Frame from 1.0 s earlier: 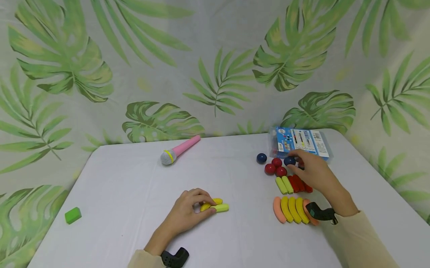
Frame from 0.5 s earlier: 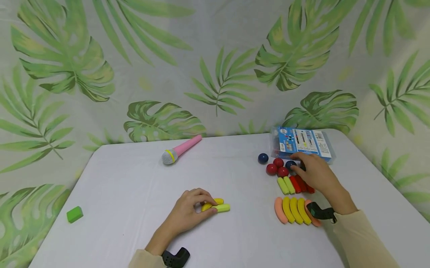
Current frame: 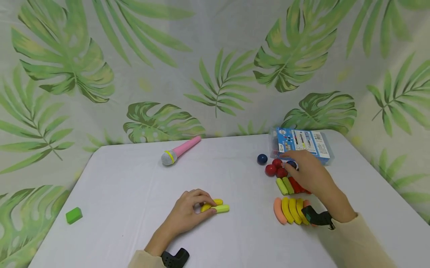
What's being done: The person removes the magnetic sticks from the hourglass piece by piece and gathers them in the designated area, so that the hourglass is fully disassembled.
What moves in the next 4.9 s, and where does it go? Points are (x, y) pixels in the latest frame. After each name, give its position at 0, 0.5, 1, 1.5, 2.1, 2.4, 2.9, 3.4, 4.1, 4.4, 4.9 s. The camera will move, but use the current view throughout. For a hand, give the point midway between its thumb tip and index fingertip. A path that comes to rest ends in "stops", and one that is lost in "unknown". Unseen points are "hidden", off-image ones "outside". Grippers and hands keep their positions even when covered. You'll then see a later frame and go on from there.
short light green magnetic stick: (220, 209) (221, 209) (221, 211) (223, 210) (251, 191) (282, 179) (314, 184) stops
curved yellow magnetic stick: (212, 203) (212, 202) (211, 203) (212, 203) (212, 203) (212, 203) (212, 203) (212, 203) (212, 203) (213, 205) (218, 210)
right hand: (282, 164) (232, 208) (226, 213) (230, 208) (256, 188) (288, 175) (315, 171) (312, 176) (306, 174) (278, 181) (232, 215)

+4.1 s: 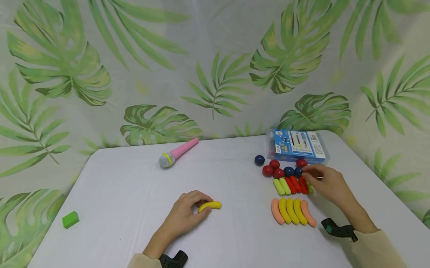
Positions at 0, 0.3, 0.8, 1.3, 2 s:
curved yellow magnetic stick: (210, 205) (211, 206) (216, 212) (227, 215) (290, 198)
left hand: (215, 205) (215, 206) (217, 211) (219, 217) (218, 213)
right hand: (303, 174) (275, 181) (230, 216) (233, 215) (297, 190)

